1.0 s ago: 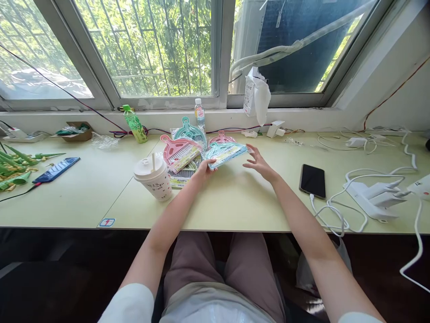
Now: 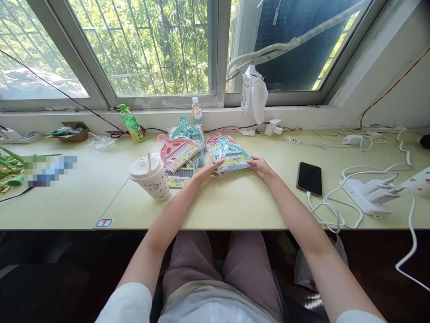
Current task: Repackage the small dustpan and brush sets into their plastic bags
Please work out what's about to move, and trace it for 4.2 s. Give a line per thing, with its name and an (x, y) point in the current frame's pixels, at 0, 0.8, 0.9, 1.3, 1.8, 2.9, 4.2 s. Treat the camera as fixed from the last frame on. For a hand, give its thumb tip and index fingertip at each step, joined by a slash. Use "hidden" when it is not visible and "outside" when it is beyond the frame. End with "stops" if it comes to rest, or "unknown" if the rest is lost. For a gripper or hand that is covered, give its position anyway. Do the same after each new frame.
teal dustpan: (232, 155) (227, 151) (228, 152) (219, 144) (219, 145) (219, 145) (223, 152)
teal hand brush: (230, 153) (226, 148) (228, 149) (219, 141) (219, 143) (219, 143) (222, 150)
yellow label card: (234, 162) (228, 158) (229, 159) (219, 149) (220, 150) (220, 150) (225, 158)
clear plastic bag: (232, 156) (227, 151) (228, 152) (219, 144) (219, 145) (219, 145) (223, 153)
left hand: (226, 162)/(222, 156) (217, 158)/(211, 153) (216, 158)/(209, 151) (218, 161)/(217, 156) (224, 167)/(228, 167) (215, 167)/(222, 163) (215, 160)/(214, 158)
right hand: (245, 161)/(245, 158) (235, 163)/(241, 158) (236, 162)/(242, 157) (230, 154)/(233, 150) (233, 162)/(229, 162) (230, 157)/(232, 149) (231, 165)/(230, 170)

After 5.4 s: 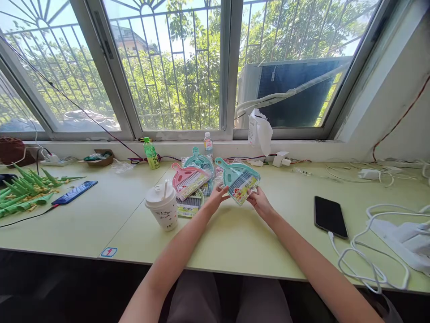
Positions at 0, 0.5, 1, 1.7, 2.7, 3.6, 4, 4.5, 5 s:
teal dustpan: (240, 179) (239, 182) (244, 190) (280, 171) (257, 178) (239, 199) (240, 202) (247, 208) (249, 210)
teal hand brush: (239, 177) (237, 181) (243, 189) (278, 168) (255, 176) (238, 197) (240, 200) (243, 208) (246, 209)
yellow label card: (247, 189) (251, 186) (257, 192) (287, 179) (264, 184) (305, 200) (295, 194) stops
clear plastic bag: (238, 179) (231, 178) (226, 181) (214, 171) (191, 177) stops
left hand: (229, 184)/(228, 184) (214, 178)/(217, 180) (224, 181)/(224, 183) (207, 175)/(207, 174) (221, 178)/(225, 183) (230, 187)/(229, 193) (232, 188)/(231, 197) (235, 192)/(231, 202) (236, 190)/(234, 199)
right hand: (246, 189)/(249, 185) (250, 186)/(252, 181) (257, 190)/(255, 184) (284, 182)/(290, 177) (264, 185)/(269, 181) (296, 185)/(286, 186) (248, 189)/(246, 193) (237, 198)/(239, 198) (242, 196)/(244, 197)

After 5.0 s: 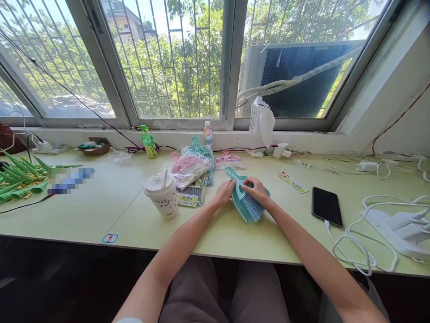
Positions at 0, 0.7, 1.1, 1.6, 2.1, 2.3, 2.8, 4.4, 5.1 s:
teal dustpan: (249, 199) (247, 199) (229, 181) (237, 194) (237, 194) (239, 197) (253, 203) stops
teal hand brush: (245, 198) (246, 199) (282, 173) (261, 194) (262, 195) (259, 195) (251, 201) stops
left hand: (236, 180)/(233, 188) (234, 181)/(234, 191) (215, 172)/(219, 181) (222, 179)/(221, 186) (222, 180)/(222, 187) (226, 182)/(225, 187) (234, 193)/(236, 190) (232, 193)/(235, 194) (232, 192)/(235, 194)
right hand: (241, 186)/(244, 187) (240, 187)/(243, 188) (277, 164)/(275, 170) (259, 184)/(259, 186) (258, 186)/(259, 186) (255, 185)/(256, 185) (243, 191)/(245, 192) stops

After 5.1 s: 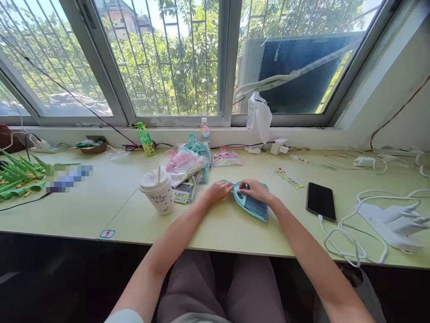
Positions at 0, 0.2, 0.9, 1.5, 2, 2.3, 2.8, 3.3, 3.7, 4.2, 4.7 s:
teal dustpan: (251, 200) (248, 195) (238, 179) (228, 170) (230, 173) (236, 178) (236, 179) (236, 179) (234, 176) stops
teal hand brush: (251, 198) (247, 193) (237, 177) (227, 168) (229, 172) (235, 176) (235, 176) (234, 176) (232, 174) stops
yellow label card: (289, 179) (289, 179) (297, 182) (253, 182) (259, 173) (243, 185) (240, 183) (238, 184) (238, 185) (231, 186) (238, 190)
left hand: (228, 189)/(231, 190) (229, 179)/(231, 170) (231, 177)/(230, 177) (216, 169)/(218, 169) (226, 176)/(222, 171) (236, 179)/(232, 176) (238, 182)/(233, 177) (236, 181)/(232, 176) (232, 183)/(229, 176) (226, 181)/(223, 174) (224, 181)/(225, 177)
right hand: (238, 189)/(240, 190) (238, 181)/(241, 182) (268, 173)/(273, 165) (254, 182)/(255, 176) (256, 171)/(256, 162) (238, 181)/(235, 175) (236, 181)/(238, 168) (236, 185)/(236, 177) (242, 178)/(243, 169) (248, 171)/(245, 180) (241, 176)/(240, 172)

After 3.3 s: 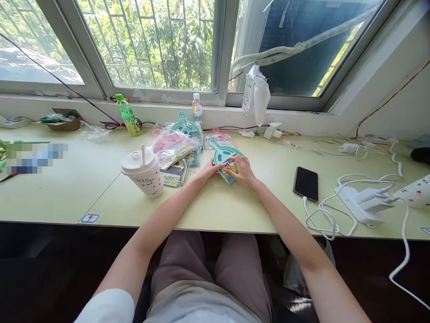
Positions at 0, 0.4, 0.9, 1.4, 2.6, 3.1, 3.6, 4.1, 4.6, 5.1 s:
teal dustpan: (227, 162) (225, 160) (221, 158) (222, 160) (221, 156) (228, 152) (230, 156) (235, 156) (230, 159) (230, 159)
teal hand brush: (226, 160) (224, 158) (219, 156) (221, 158) (219, 154) (226, 150) (227, 154) (233, 155) (227, 157) (228, 157)
yellow label card: (230, 167) (231, 165) (225, 164) (228, 164) (227, 161) (236, 157) (236, 161) (240, 160) (235, 160) (236, 159)
clear plastic bag: (175, 146) (175, 146) (175, 146) (175, 146) (175, 146) (175, 146) (175, 146) (181, 145) (189, 145) (194, 147)
left hand: (227, 165)/(223, 160) (223, 167)/(220, 160) (217, 164)/(214, 158) (215, 165)/(216, 160) (219, 166)/(215, 152) (207, 145)/(204, 140) (190, 151)/(198, 146) (187, 149)/(192, 146) (195, 158)/(200, 149) (191, 158)/(197, 146)
right hand: (227, 169)/(227, 161) (233, 162)/(235, 153) (240, 154)/(237, 164) (233, 160)/(231, 156) (226, 160)/(228, 157) (233, 157)/(237, 154) (234, 162)/(238, 157) (240, 162)/(242, 158) (235, 162)/(239, 157) (238, 162)/(239, 156)

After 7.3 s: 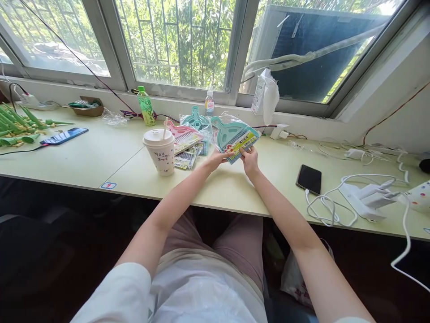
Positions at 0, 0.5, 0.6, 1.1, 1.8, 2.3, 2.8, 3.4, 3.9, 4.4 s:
teal dustpan: (236, 139) (239, 137) (241, 137) (237, 138) (238, 141) (228, 139) (227, 146) (229, 148) (232, 146) (237, 146)
teal hand brush: (234, 136) (238, 134) (240, 135) (235, 135) (237, 138) (227, 138) (226, 145) (228, 146) (232, 144) (236, 144)
yellow label card: (241, 144) (242, 144) (244, 145) (241, 146) (241, 148) (230, 144) (229, 150) (231, 152) (233, 154) (236, 152)
clear plastic bag: (230, 133) (236, 130) (238, 131) (236, 135) (238, 140) (228, 139) (228, 146) (229, 148) (232, 146) (237, 146)
left hand: (236, 151)/(234, 146) (225, 141)/(227, 137) (231, 145)/(232, 141) (234, 150)/(232, 144) (236, 157)/(235, 150) (220, 150)/(220, 144) (218, 150)/(220, 147) (220, 156)/(221, 151) (224, 154)/(223, 151) (230, 156)/(224, 137)
right hand: (239, 147)/(244, 143) (240, 146)/(245, 142) (242, 147)/(246, 141) (240, 149)/(244, 142) (241, 151)/(245, 146) (250, 148)/(246, 151) (244, 148)/(243, 148) (247, 146)/(247, 148) (245, 152)/(248, 144) (250, 155)/(250, 150)

